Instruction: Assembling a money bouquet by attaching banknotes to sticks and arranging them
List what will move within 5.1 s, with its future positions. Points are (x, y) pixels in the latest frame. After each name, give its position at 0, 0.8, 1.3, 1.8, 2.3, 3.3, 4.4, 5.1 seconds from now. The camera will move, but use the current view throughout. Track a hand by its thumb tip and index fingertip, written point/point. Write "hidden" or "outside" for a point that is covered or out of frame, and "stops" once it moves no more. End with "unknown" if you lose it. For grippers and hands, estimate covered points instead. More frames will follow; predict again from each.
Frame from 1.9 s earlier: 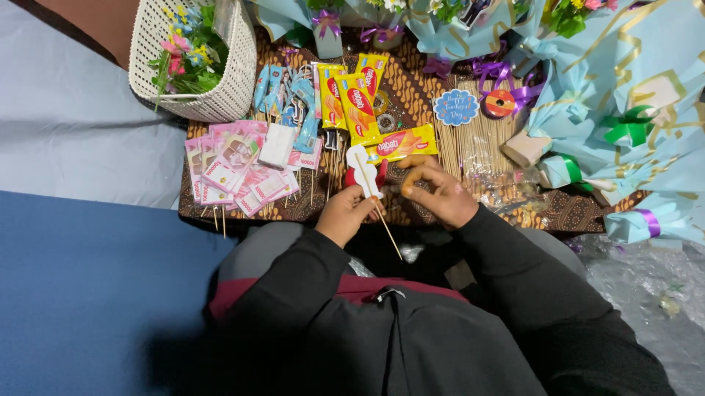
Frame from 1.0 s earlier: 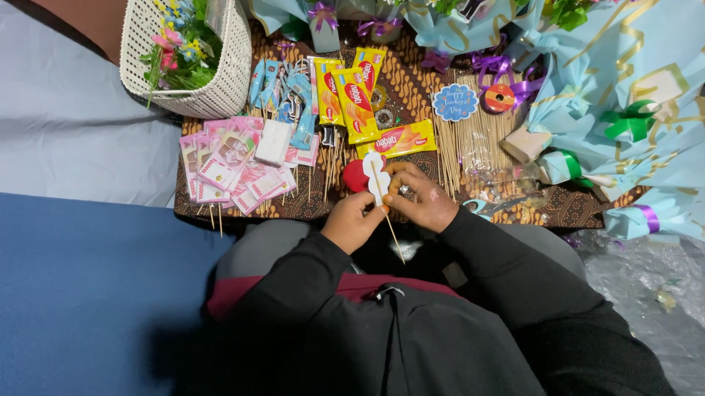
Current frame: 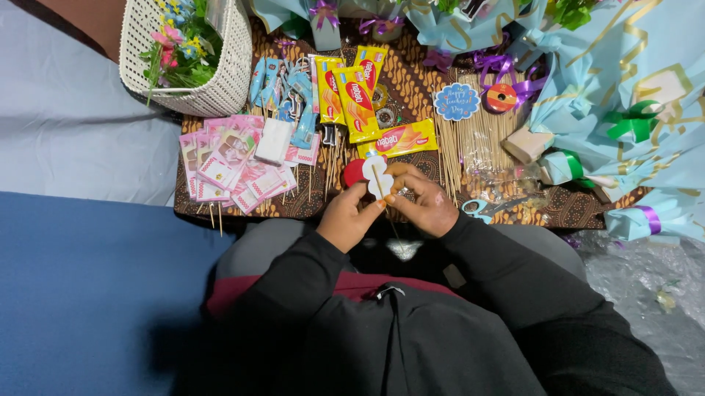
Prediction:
cartoon figure cutout on skewer: (377, 176) (364, 170) (369, 174) (374, 175) (375, 176) (394, 162) (382, 170) (375, 173)
left hand: (385, 206)/(378, 203) (372, 194)/(368, 198) (377, 199)/(370, 200) (380, 201)/(374, 204) (382, 203)/(376, 204) (377, 199)/(384, 193) stops
right hand: (387, 200)/(394, 197) (396, 188)/(395, 185) (391, 191)/(384, 188) (389, 198)/(388, 196) (393, 189)/(392, 185) (395, 186)/(403, 187) (387, 194)/(396, 195) (402, 174)/(388, 170)

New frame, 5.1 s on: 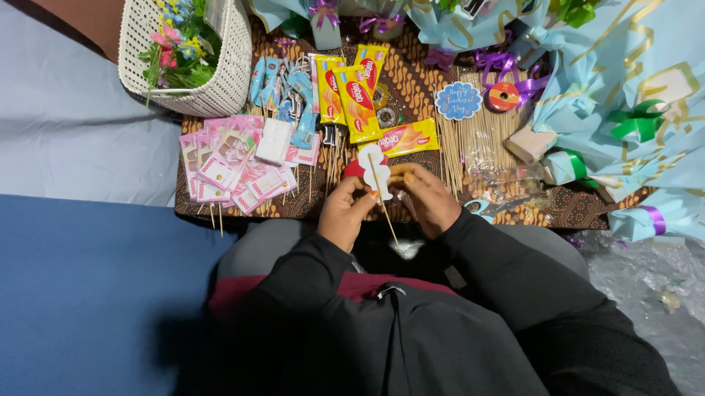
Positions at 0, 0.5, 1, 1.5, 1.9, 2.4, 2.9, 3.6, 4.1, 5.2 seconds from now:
cartoon figure cutout on skewer: (376, 172) (352, 162) (345, 167) (339, 175) (340, 177) (360, 154) (458, 99) (461, 105) (447, 106) (447, 106)
yellow wafer packet on skewer: (357, 102) (357, 102) (357, 102) (357, 102) (357, 102) (357, 102) (357, 102) (357, 102) (357, 102) (376, 112)
left hand: (374, 195)/(370, 195) (354, 181)/(357, 174) (353, 174)/(377, 172) (362, 180)/(376, 181) (324, 165)/(339, 149) (314, 162)/(322, 143) (332, 163)/(336, 146) (299, 158)/(294, 143) (286, 163)/(280, 147) (282, 162)/(300, 156)
right hand: (403, 173)/(389, 169) (382, 205)/(382, 212) (378, 205)/(376, 215) (378, 211)/(378, 222) (377, 212)/(376, 223) (401, 191)/(397, 193) (466, 144)/(470, 147) (452, 145)/(456, 142) (388, 167)/(392, 153) (429, 116)/(413, 112)

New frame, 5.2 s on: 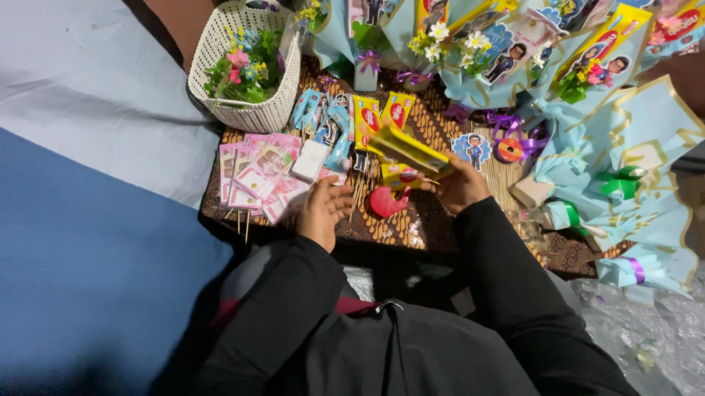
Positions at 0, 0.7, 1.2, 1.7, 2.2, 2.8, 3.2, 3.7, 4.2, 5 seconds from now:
yellow wafer packet on skewer: (410, 150) (363, 172) (385, 153) (376, 123) stops
yellow wafer packet on skewer: (408, 176) (416, 176) (429, 177) (412, 176) (448, 149) (410, 145) (395, 127) (386, 123) stops
light blue snack packet: (338, 152) (338, 152) (338, 152) (338, 152) (338, 152) (338, 152) (338, 152) (338, 152) (331, 157) (359, 176)
left hand: (320, 180)/(335, 178) (351, 194)/(350, 184) (360, 192)/(351, 179) (358, 192)/(357, 183) (368, 196)/(371, 189) (345, 187)/(338, 175) (324, 181)/(313, 168) (283, 178)/(270, 166) (284, 180)/(272, 165) (344, 189)/(346, 191)
right hand: (455, 159)/(440, 154) (458, 156)/(447, 149) (390, 165)/(392, 160) (413, 187)/(416, 157) (450, 156)/(451, 154) (421, 145)/(423, 147) (397, 143)/(406, 126) (342, 170)/(341, 162) (337, 162)/(327, 156) (372, 172)/(367, 163)

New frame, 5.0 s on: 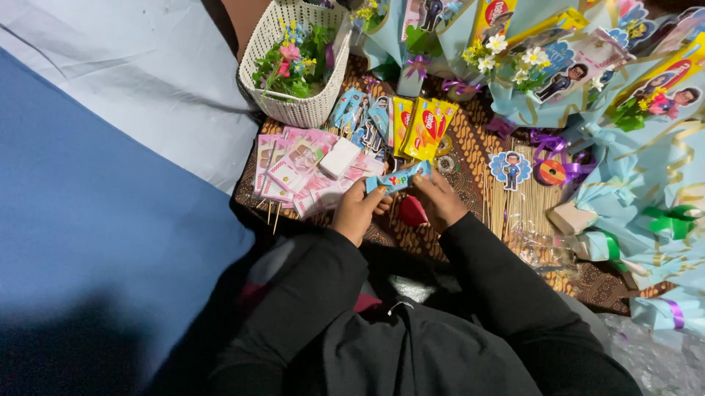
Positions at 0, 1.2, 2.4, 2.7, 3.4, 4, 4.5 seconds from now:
light blue snack packet: (398, 178) (395, 188) (367, 130) stops
white foam block: (339, 157) (339, 157) (324, 163) (367, 142) (458, 206) stops
pink banknote on skewer: hidden hidden hidden hidden (353, 166) (343, 166) (338, 141)
left hand: (382, 189)/(384, 192) (372, 180)/(377, 191) (297, 157)/(288, 146) (303, 157)/(293, 146) (320, 161)/(316, 150) (285, 159)/(274, 149) (285, 154)/(275, 146)
right hand: (414, 176)/(409, 166) (418, 178)/(415, 186) (324, 178)/(325, 141) (366, 150)/(369, 134) (461, 221)/(455, 189) (363, 170)/(365, 167) (374, 172)/(382, 171)

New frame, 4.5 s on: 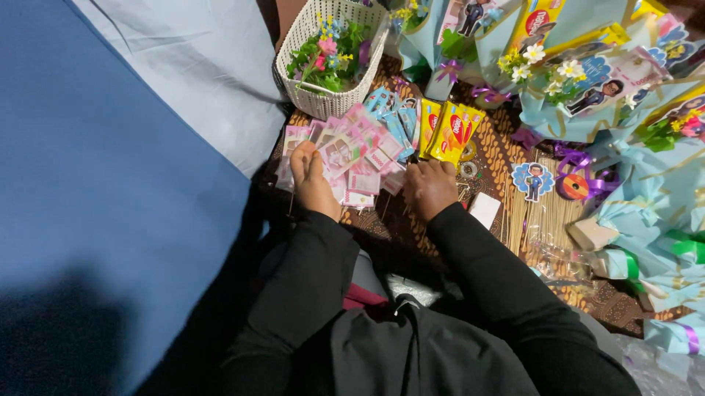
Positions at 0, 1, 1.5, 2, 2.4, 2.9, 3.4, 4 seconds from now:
pink banknote on skewer: (374, 143) (418, 144) (451, 154) (409, 163) (402, 174) (399, 176) stops
left hand: (319, 151)/(309, 142) (380, 178)/(383, 167) (372, 168)/(353, 144) (378, 178)/(379, 167) (372, 164)/(394, 160) (400, 176)/(394, 165) (400, 177)/(394, 163) (394, 178)/(389, 162)
right hand: (405, 176)/(412, 176) (436, 205)/(435, 203) (456, 208)/(453, 209) (430, 224)/(427, 222) (429, 223)/(432, 221) (427, 227)/(430, 227) (423, 229)/(423, 231) (426, 228)/(423, 232)

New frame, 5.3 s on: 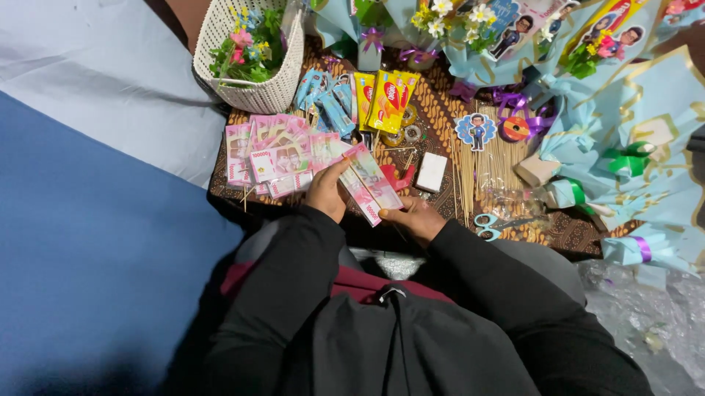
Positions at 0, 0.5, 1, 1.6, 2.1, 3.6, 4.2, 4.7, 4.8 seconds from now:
pink banknote on skewer: (369, 185) (381, 192) (393, 182) (394, 180) (349, 160) (422, 260) (428, 262) (417, 260) (410, 261)
red tape dispenser: (395, 177) (395, 177) (395, 177) (395, 177) (395, 177) (406, 213) stops
left hand: (344, 156)/(347, 168) (375, 166)/(368, 181) (406, 204)/(404, 200) (408, 205)/(403, 200) (368, 185)/(360, 179) (416, 235)/(418, 227) (415, 234)/(417, 229) (415, 240)/(415, 227) (410, 243)/(409, 227)
right hand: (380, 215)/(381, 211) (393, 222)/(392, 219) (400, 218)/(401, 217) (399, 217)/(401, 215) (422, 188)/(423, 177) (449, 212)/(436, 200) (438, 214)/(442, 213) (451, 214)/(452, 214) (451, 215)/(452, 215)

